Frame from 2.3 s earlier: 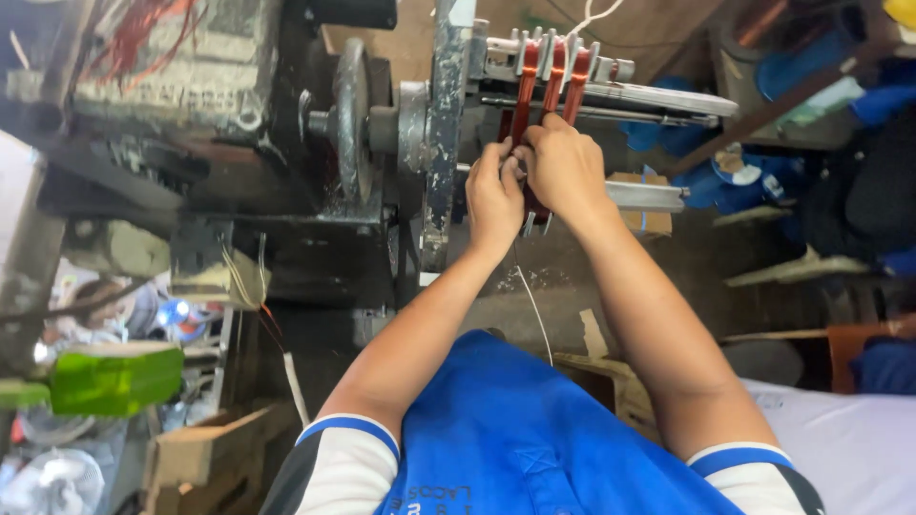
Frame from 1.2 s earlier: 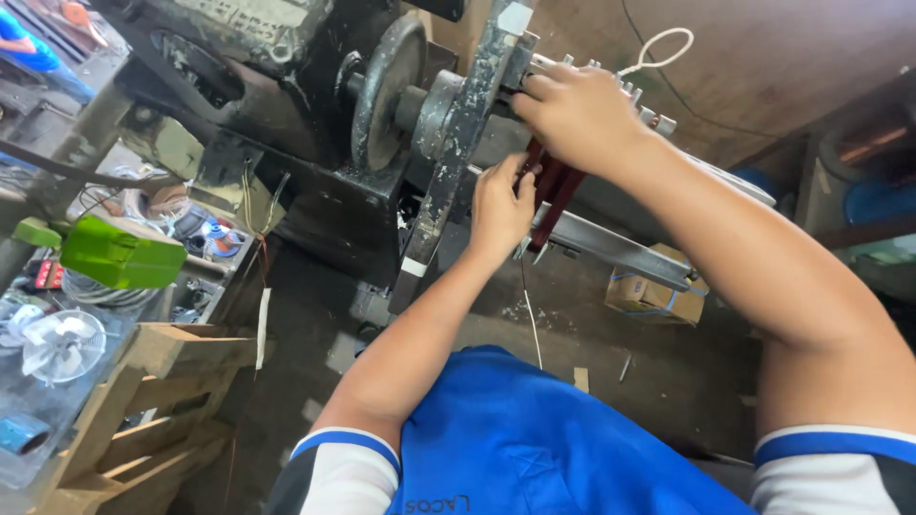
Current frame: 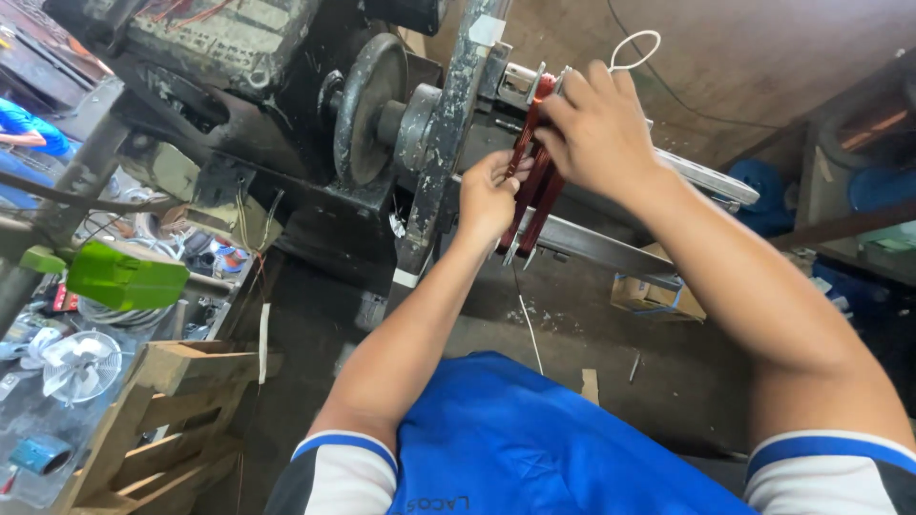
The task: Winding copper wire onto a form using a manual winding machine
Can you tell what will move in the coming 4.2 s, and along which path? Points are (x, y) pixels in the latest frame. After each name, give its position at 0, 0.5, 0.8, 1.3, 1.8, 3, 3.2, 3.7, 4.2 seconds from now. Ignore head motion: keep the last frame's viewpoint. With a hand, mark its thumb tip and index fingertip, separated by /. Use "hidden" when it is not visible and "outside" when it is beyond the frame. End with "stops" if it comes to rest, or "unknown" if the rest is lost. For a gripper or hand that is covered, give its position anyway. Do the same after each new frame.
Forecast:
short copper tie wire: hidden hidden hidden hidden hidden (557, 27) (570, 210) (537, 200) (535, 186)
left hand: (511, 183)/(526, 157) (514, 182)/(509, 174) (513, 190)/(508, 174) (240, 239)/(228, 233) (234, 250)/(233, 238) (462, 232)/(475, 208) (538, 205)/(532, 171) (530, 201)/(535, 171) (529, 210)/(536, 178)
right hand: (541, 134)/(557, 114) (511, 156)/(521, 149) (519, 158)/(520, 152) (499, 220)/(494, 200) (282, 124)/(291, 121) (561, 47)/(561, 45) (581, 204)/(574, 195) (550, 205)/(545, 202) (538, 181)/(550, 190)

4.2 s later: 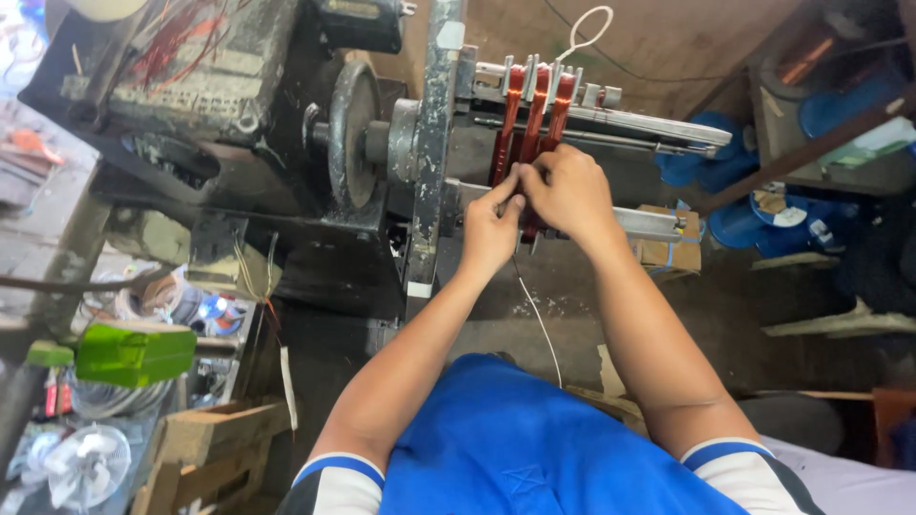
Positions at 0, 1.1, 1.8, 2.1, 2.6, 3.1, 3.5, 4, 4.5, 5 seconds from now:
left hand: (520, 199)/(521, 167) (528, 187)/(519, 184) (527, 185)/(531, 164) (523, 184)/(522, 170) (524, 186)/(512, 168) (522, 184)/(517, 164) (524, 181)/(522, 165) (530, 181)/(528, 164) (493, 251)/(493, 230) (459, 258)/(466, 245)
right hand: (524, 168)/(536, 175) (510, 160)/(529, 158) (548, 167)/(549, 159) (535, 154)/(531, 157) (512, 151)/(521, 142) (537, 166)/(541, 150) (522, 171)/(532, 160) (527, 163)/(521, 146) (185, 57)/(149, 53) (224, 35)/(202, 38)

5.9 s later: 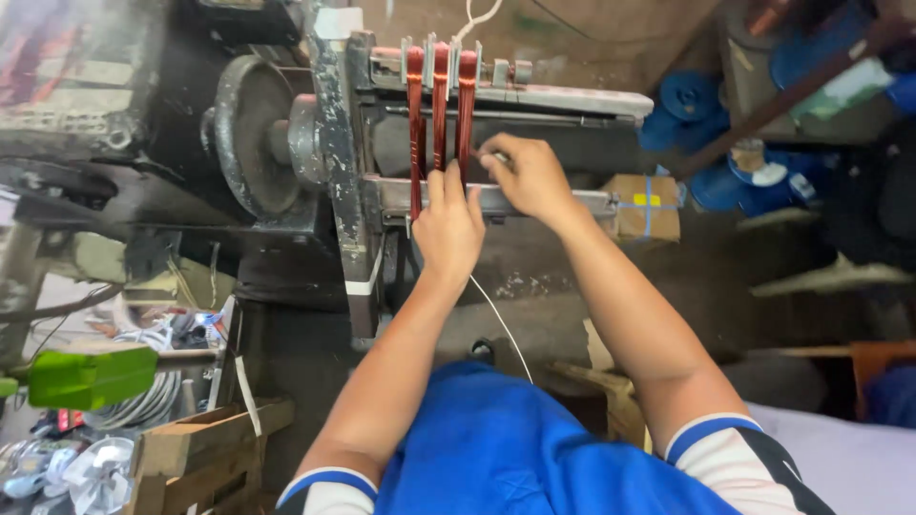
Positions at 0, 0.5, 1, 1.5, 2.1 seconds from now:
short copper tie wire: (477, 156) (460, 163) (468, 169) (460, 167) (471, 161)
left hand: (476, 188)/(456, 160) (469, 179)/(459, 161) (475, 171)/(462, 165) (468, 173)/(463, 166) (495, 170)/(487, 152)
right hand: (484, 159)/(480, 153) (462, 154)/(470, 167) (470, 171)/(466, 164) (449, 145)/(460, 146) (472, 164)/(463, 147)

